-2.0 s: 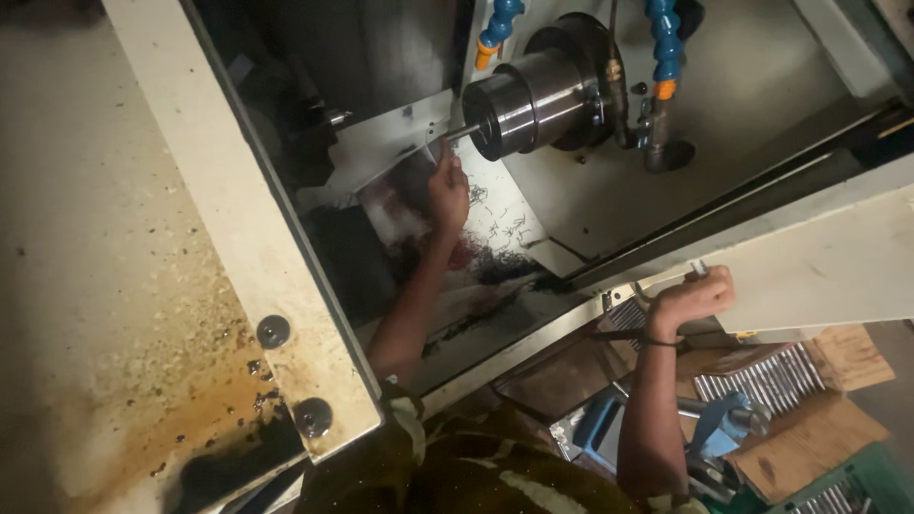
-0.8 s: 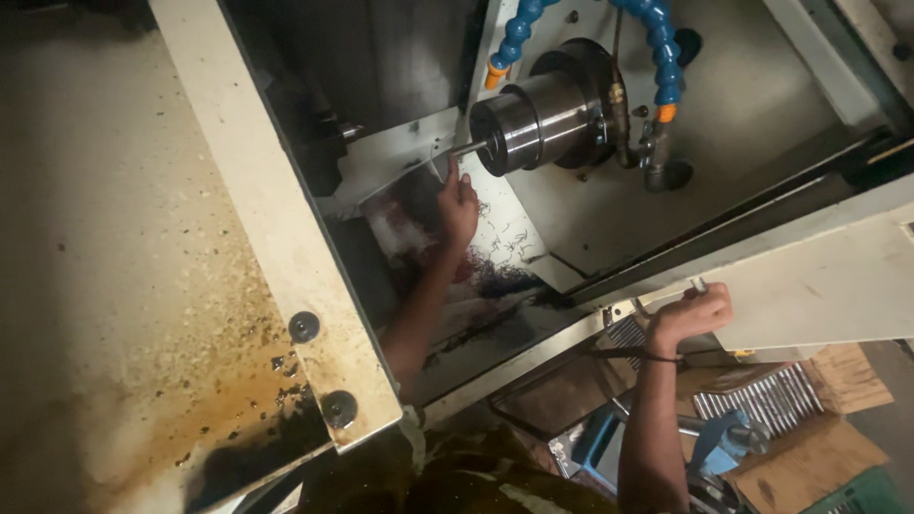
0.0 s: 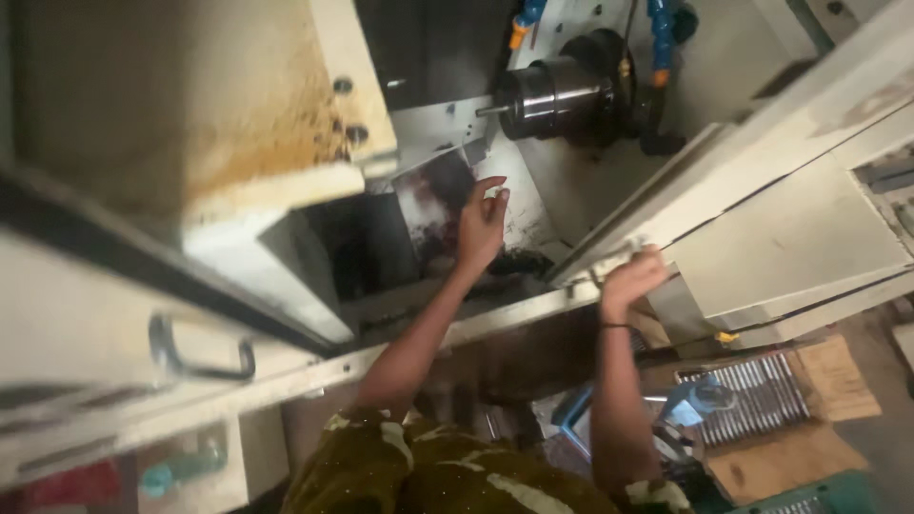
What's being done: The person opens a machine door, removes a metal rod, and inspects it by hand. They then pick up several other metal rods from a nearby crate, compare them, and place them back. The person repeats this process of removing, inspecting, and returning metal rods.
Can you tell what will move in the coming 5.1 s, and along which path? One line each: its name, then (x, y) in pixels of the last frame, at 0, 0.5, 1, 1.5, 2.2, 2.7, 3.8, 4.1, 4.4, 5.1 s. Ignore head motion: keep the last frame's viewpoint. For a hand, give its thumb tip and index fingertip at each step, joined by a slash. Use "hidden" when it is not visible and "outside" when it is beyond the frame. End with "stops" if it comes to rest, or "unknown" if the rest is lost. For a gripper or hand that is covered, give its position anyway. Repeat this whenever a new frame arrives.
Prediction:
cream sliding machine door with large handle: (114, 321) (114, 321) (14, 387) (11, 376) (67, 376) (83, 377) stops
cream sliding machine door with torn sticker: (785, 157) (641, 204) (539, 244) (509, 250) (542, 270) (563, 394) stops
steel rod with dark middle band: (609, 274) (483, 272) (391, 285) (339, 306) hidden hidden outside outside (335, 482) outside
left hand: (507, 189)/(505, 176) (380, 265)/(350, 251) (257, 286)/(229, 283) (295, 305)/(267, 297) (348, 326)/(318, 304) (308, 431)/(275, 404) outside outside outside/(240, 456) outside/(694, 457)
right hand: (663, 236)/(641, 247) (479, 262)/(473, 270) (374, 280)/(378, 286) (327, 306)/(332, 303) (332, 341)/(343, 309) (362, 472)/(364, 430) outside outside (345, 505)/(335, 489) outside/(625, 496)

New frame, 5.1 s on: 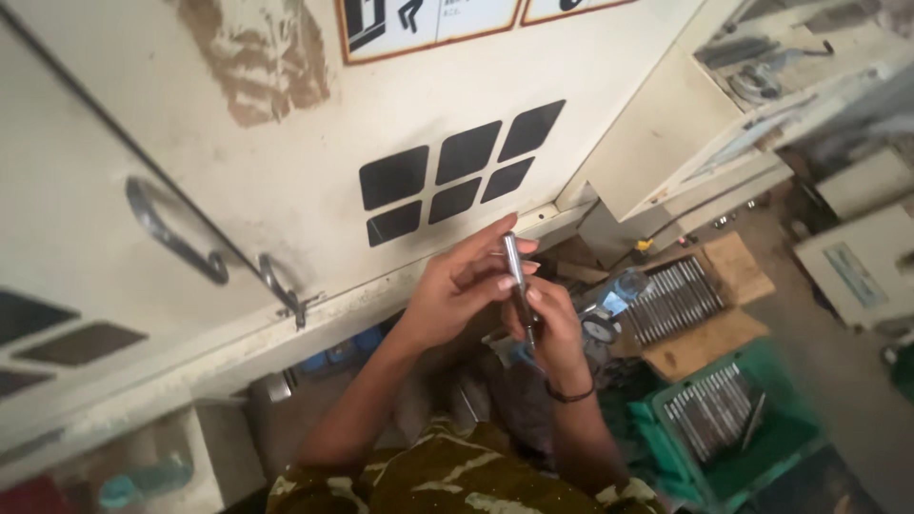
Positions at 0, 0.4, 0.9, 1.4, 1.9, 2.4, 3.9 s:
steel rod with dark middle band: (520, 290) (526, 307) (532, 342) (543, 357) (550, 349) (552, 346) (544, 348)
left hand: (508, 282)/(513, 215) (510, 290)/(534, 232) (515, 326)/(542, 267) (529, 338)/(543, 282) (535, 331)/(550, 279) (540, 332)/(551, 278) (530, 333)/(543, 274)
right hand: (535, 290)/(504, 299) (546, 310)/(504, 317) (552, 345)/(512, 347) (557, 364)/(527, 349) (567, 354)/(533, 343) (571, 348)/(534, 354) (561, 347)/(538, 343)

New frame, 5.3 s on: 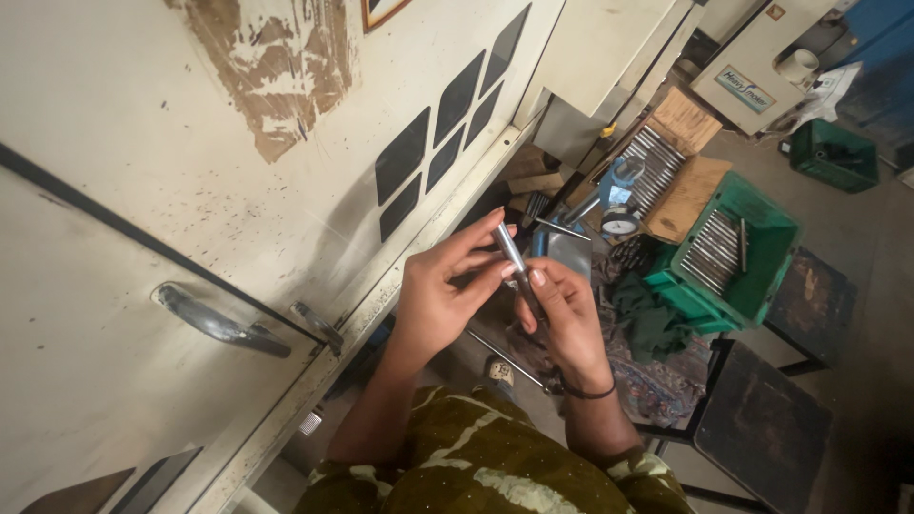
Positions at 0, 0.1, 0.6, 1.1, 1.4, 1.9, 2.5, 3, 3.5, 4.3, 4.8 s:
steel rod with dark middle band: (524, 280) (524, 281) (522, 281) (526, 273) (526, 275) (521, 274) (520, 273) (518, 270) (514, 268) (512, 259) (520, 257)
left hand: (506, 268)/(498, 210) (506, 268)/(497, 211) (500, 268)/(493, 212) (482, 249)/(482, 210) (500, 266)/(499, 249) (510, 289)/(503, 265) (505, 279)/(504, 268) (493, 267)/(493, 259) (495, 269)/(486, 254) (494, 254)/(490, 249) (497, 251)/(494, 244)
right hand: (536, 272)/(509, 276) (536, 271)/(508, 277) (536, 272)/(506, 276) (542, 269)/(514, 274) (538, 273)/(517, 270) (526, 279)/(531, 270) (525, 285)/(534, 269) (518, 288)/(532, 266) (514, 289)/(528, 268) (512, 277)/(525, 262) (520, 270)/(529, 255)

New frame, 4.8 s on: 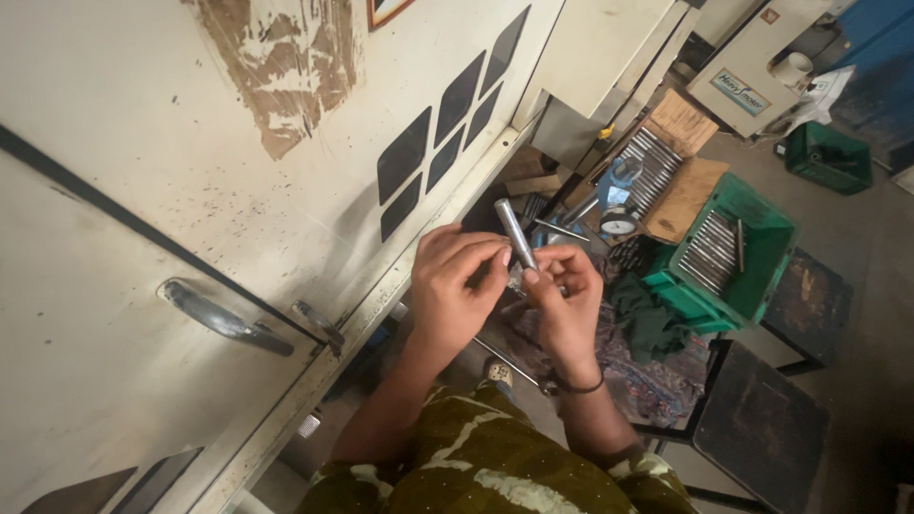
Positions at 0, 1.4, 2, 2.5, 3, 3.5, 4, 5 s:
steel rod with dark middle band: (527, 258) (520, 265) (526, 262) (523, 265) (528, 269) (524, 271) (467, 239) (500, 266)
second steel rod with dark middle band: hidden (561, 297) (563, 295) (561, 295) (568, 288) (575, 281) (583, 274) (567, 273)
left hand: (507, 252)/(504, 245) (500, 264)/(495, 260) (509, 269)/(501, 261) (499, 265)/(497, 262) (486, 250)/(460, 252) (488, 249)/(489, 240) (476, 234)/(484, 227) (494, 253)/(524, 240)
right hand: (527, 272)/(536, 256) (519, 278)/(530, 263) (525, 275)/(538, 260) (523, 277)/(534, 261) (534, 277)/(535, 263) (540, 277)/(529, 266) (672, 247)/(606, 229) (670, 245)/(613, 221)

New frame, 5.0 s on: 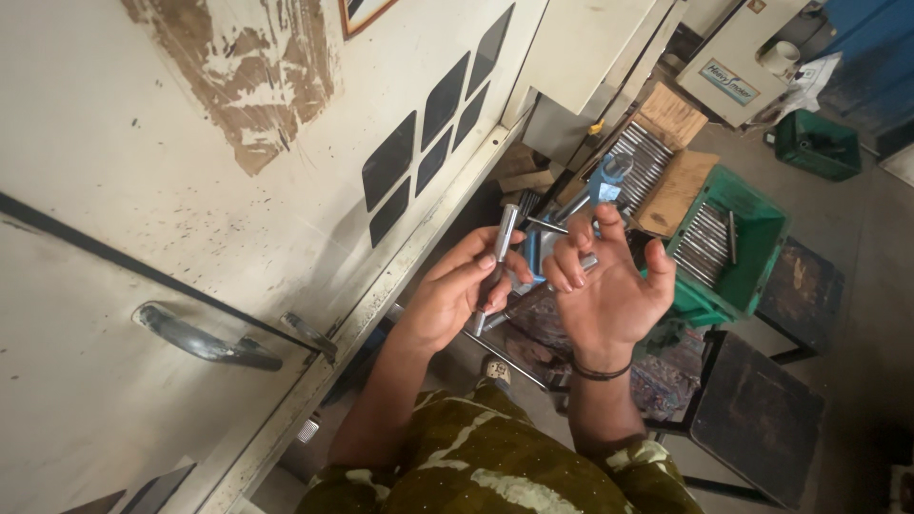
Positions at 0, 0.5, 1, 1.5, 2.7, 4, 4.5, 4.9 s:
steel rod with dark middle band: (494, 268) (490, 279) (476, 269) (501, 282) (495, 297) (500, 366) (509, 364) (515, 362)
second steel rod with dark middle band: (561, 274) (551, 263) (517, 268) (543, 279) (560, 300) (560, 270) (561, 262) (567, 253)
left hand: (488, 256)/(517, 241) (530, 298)/(518, 284) (509, 275)/(517, 254) (526, 298)/(516, 279) (486, 278)/(490, 261) (489, 361)/(482, 346) (500, 360)/(493, 346) (504, 358)/(497, 345)
right hand: (663, 244)/(606, 221) (655, 243)/(592, 203) (552, 281)/(554, 252) (556, 278)/(551, 256) (550, 313)/(548, 296) (549, 270)/(552, 262) (547, 261)/(550, 254) (552, 252)/(553, 244)

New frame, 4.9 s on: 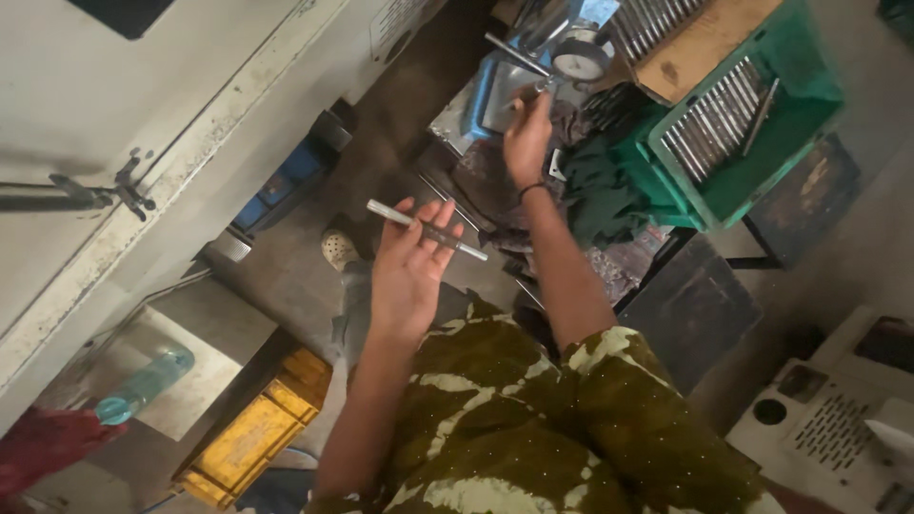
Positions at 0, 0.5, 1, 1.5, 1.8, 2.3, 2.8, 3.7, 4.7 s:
steel rod with dark middle band: (427, 230) (424, 228) (426, 228) (413, 241) (438, 233) (465, 237) (450, 214) (327, 211) (197, 261)
second steel rod with dark middle band: (541, 94) (547, 86) (547, 82) (532, 107) (477, 192) (472, 195) (512, 195) (539, 68) (423, 109)
left hand: (413, 223)/(410, 205) (407, 221)/(407, 205) (408, 219)/(409, 202) (383, 199)/(413, 208) (426, 190)/(468, 192) (449, 188)/(488, 179) (443, 193)/(465, 175) (299, 176)/(267, 151) (123, 265)/(138, 226)
right hand: (521, 88)/(525, 76) (525, 76)/(530, 65) (527, 74)/(534, 58) (505, 101)/(517, 89) (471, 215)/(470, 191) (472, 245)/(493, 206) (490, 208)/(488, 182) (500, 50)/(529, 25) (400, 107)/(408, 76)

